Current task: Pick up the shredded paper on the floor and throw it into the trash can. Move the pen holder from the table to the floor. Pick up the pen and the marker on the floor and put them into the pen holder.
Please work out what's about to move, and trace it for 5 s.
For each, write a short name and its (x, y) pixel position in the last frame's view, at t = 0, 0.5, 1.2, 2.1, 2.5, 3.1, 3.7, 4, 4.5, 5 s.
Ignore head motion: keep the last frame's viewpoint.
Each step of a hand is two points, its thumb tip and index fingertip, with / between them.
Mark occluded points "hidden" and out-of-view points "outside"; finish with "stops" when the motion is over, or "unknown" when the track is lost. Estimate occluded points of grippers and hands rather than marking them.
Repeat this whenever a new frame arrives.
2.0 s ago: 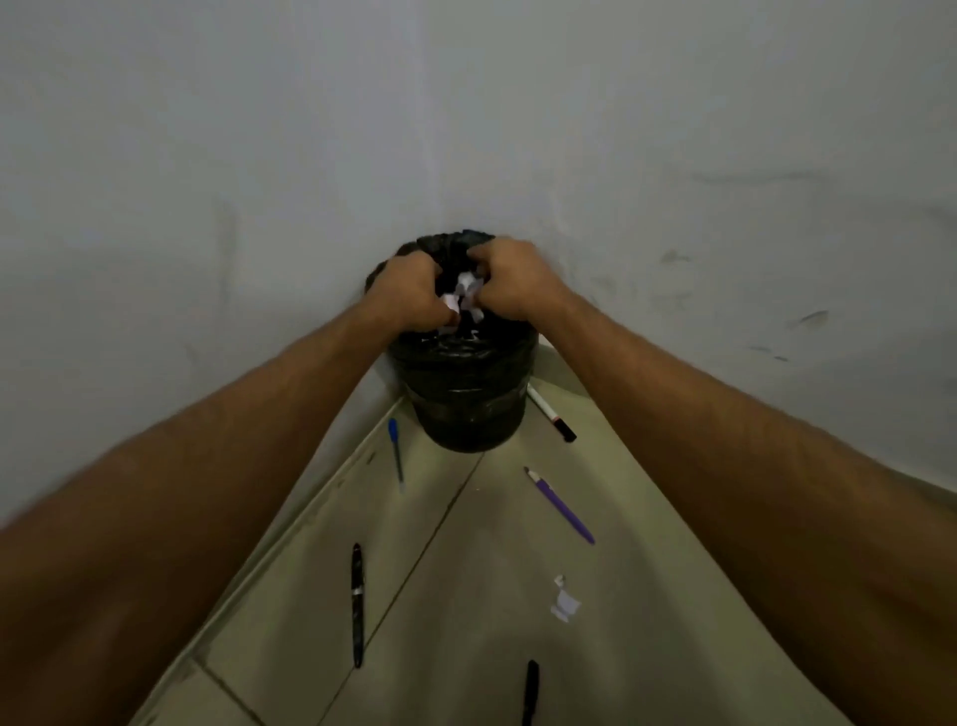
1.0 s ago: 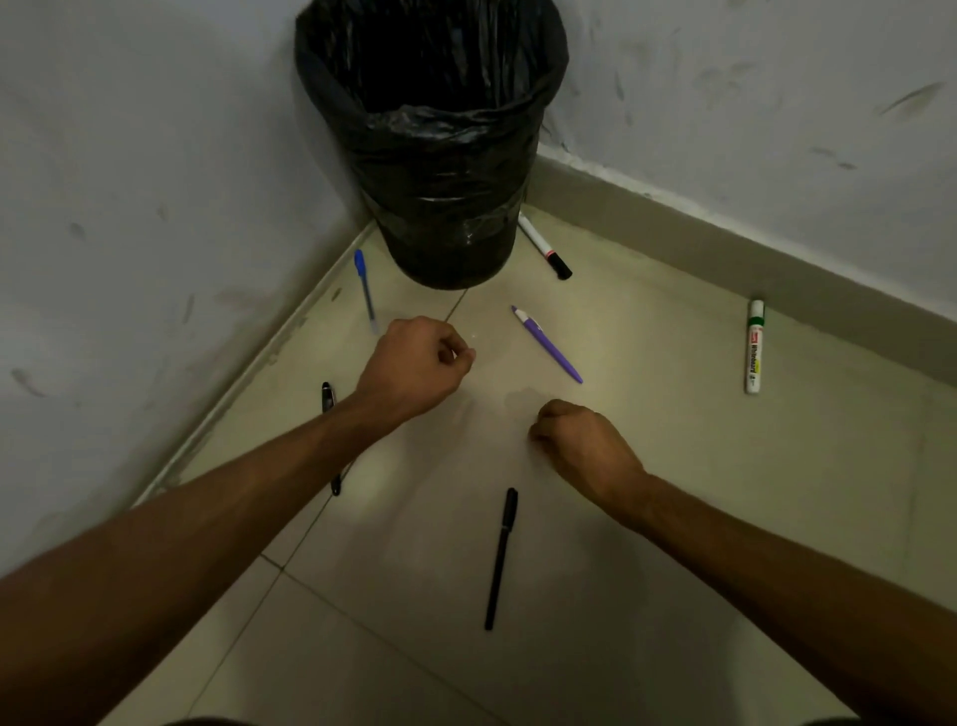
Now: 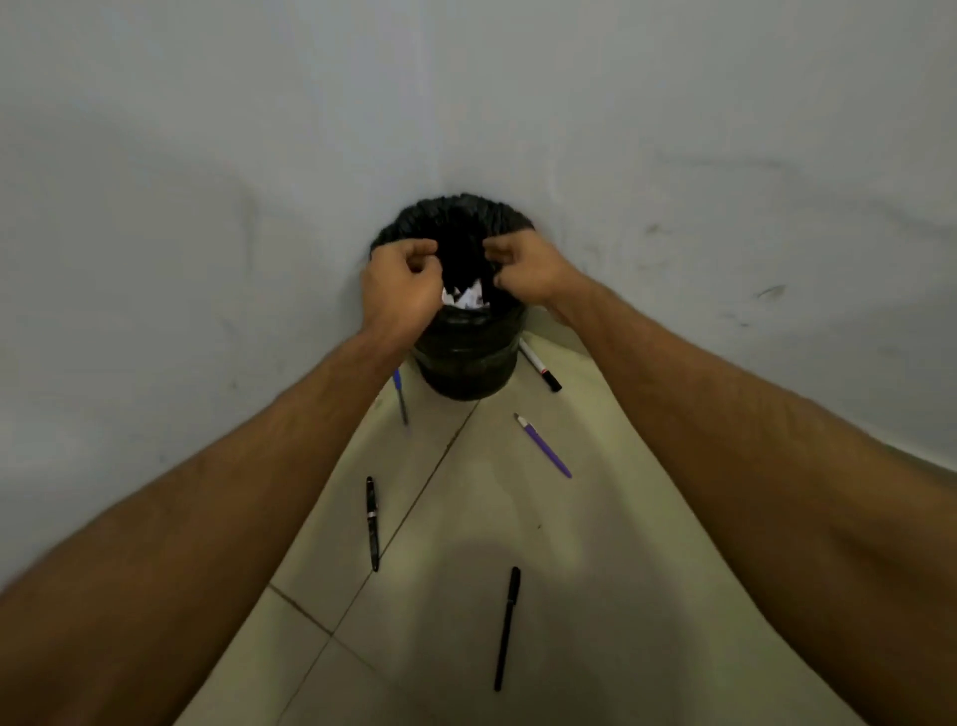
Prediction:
cream pen holder: hidden hidden hidden hidden hidden hidden (645, 473) (620, 473) stops
purple pen: (544, 446) (544, 446) (544, 446) (544, 446) (544, 446) (544, 446) (544, 446) (544, 446) (544, 446) (537, 473)

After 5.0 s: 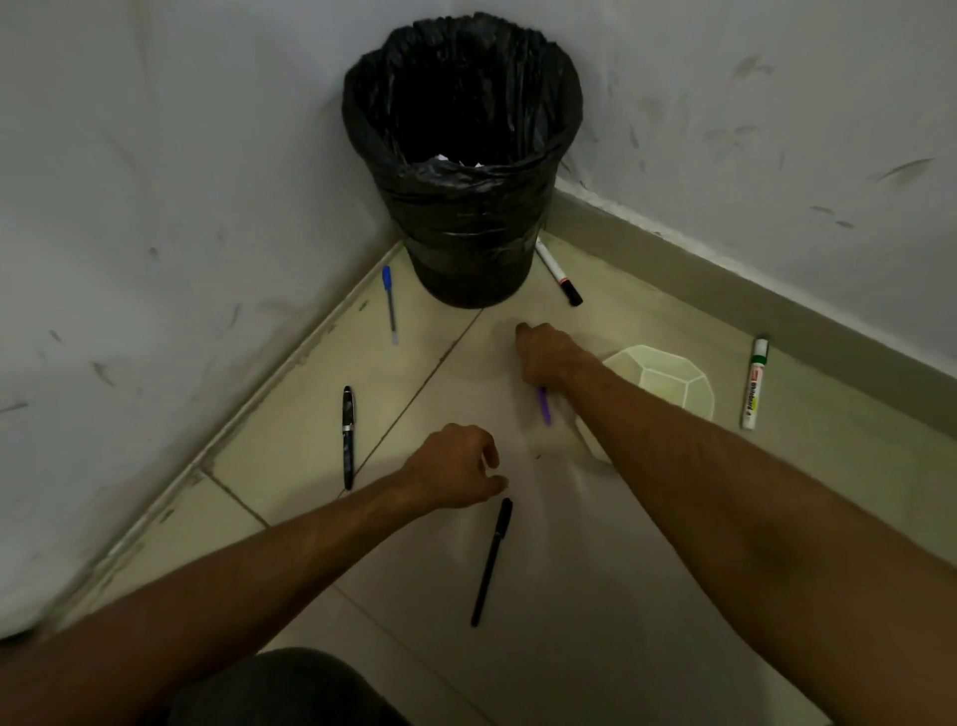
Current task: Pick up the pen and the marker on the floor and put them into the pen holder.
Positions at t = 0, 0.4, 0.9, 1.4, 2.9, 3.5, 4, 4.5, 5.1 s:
purple pen: (543, 398) (551, 357) (718, 357) (640, 365) (603, 403) stops
slim black pen: (492, 561) (483, 554) (622, 322) (619, 365) (607, 416) stops
black pen with silver clip: (348, 437) (348, 437) (348, 437) (348, 437) (317, 399) (447, 293) (669, 382) (645, 428) (663, 445)
blue capped pen: (390, 302) (390, 302) (390, 302) (390, 302) (388, 290) (518, 312) (720, 417) (697, 460) (690, 455)
white marker with green cap: (755, 383) (755, 383) (755, 383) (755, 383) (755, 383) (755, 383) (755, 383) (755, 383) (759, 353)
left hand: (508, 484)/(490, 463) (509, 530)/(487, 506) (617, 293)/(633, 255) (623, 354)/(628, 337) (320, 406)/(330, 409) (456, 291)/(474, 274) (683, 374)/(697, 351) (663, 445)/(669, 422) (590, 322)/(589, 294)
right hand: (530, 369)/(526, 337) (560, 341)/(565, 304) (759, 318)/(773, 294) (661, 348)/(673, 340) (388, 331)/(386, 310) (529, 313)/(535, 259) (728, 419)/(728, 395) (680, 461)/(676, 452) (745, 394)/(749, 367)

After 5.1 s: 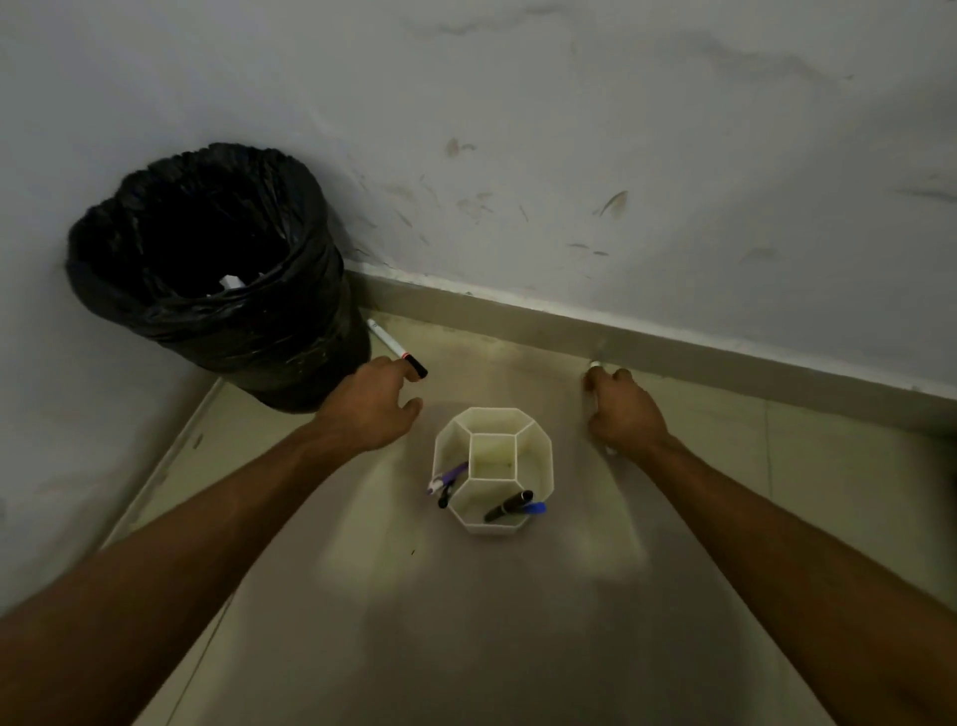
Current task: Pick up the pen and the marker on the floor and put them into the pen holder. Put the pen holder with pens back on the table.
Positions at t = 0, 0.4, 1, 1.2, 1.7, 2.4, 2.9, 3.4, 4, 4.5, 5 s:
cream pen holder: (493, 469) (493, 469) (493, 469) (493, 469) (493, 469) (494, 468) (492, 442) hidden hidden hidden hidden
purple pen: (447, 477) (447, 477) (447, 477) (447, 477) (447, 477) (447, 477) (443, 440) hidden hidden hidden hidden
slim black pen: (447, 494) (447, 494) (447, 494) (447, 494) (447, 494) (447, 494) (437, 447) hidden hidden hidden hidden
black pen with silver clip: (508, 506) (508, 506) (508, 506) (508, 506) (508, 506) (508, 506) (510, 466) hidden hidden hidden hidden
blue capped pen: (529, 509) (529, 509) (529, 509) (529, 509) (529, 509) (529, 509) (524, 473) hidden hidden hidden hidden
white marker with black cap: (396, 347) (389, 340) (471, 360) (481, 382) (486, 406) (488, 406) (482, 366) hidden hidden hidden hidden
white marker with green cap: (598, 374) (577, 392) (544, 359) (525, 384) (522, 404) (512, 407) (504, 366) hidden hidden hidden hidden
left hand: (420, 397)/(415, 368) (407, 391)/(423, 363) (470, 351)/(465, 314) (486, 364)/(482, 340) (491, 412)/(490, 374) (404, 452)/(423, 419) (376, 437)/(397, 399) unknown
right hand: (592, 419)/(590, 392) (569, 402)/(570, 399) (542, 349)/(544, 336) (520, 373)/(527, 354) (515, 414)/(511, 389) (496, 539)/(520, 414) (486, 509)/(530, 405) unknown

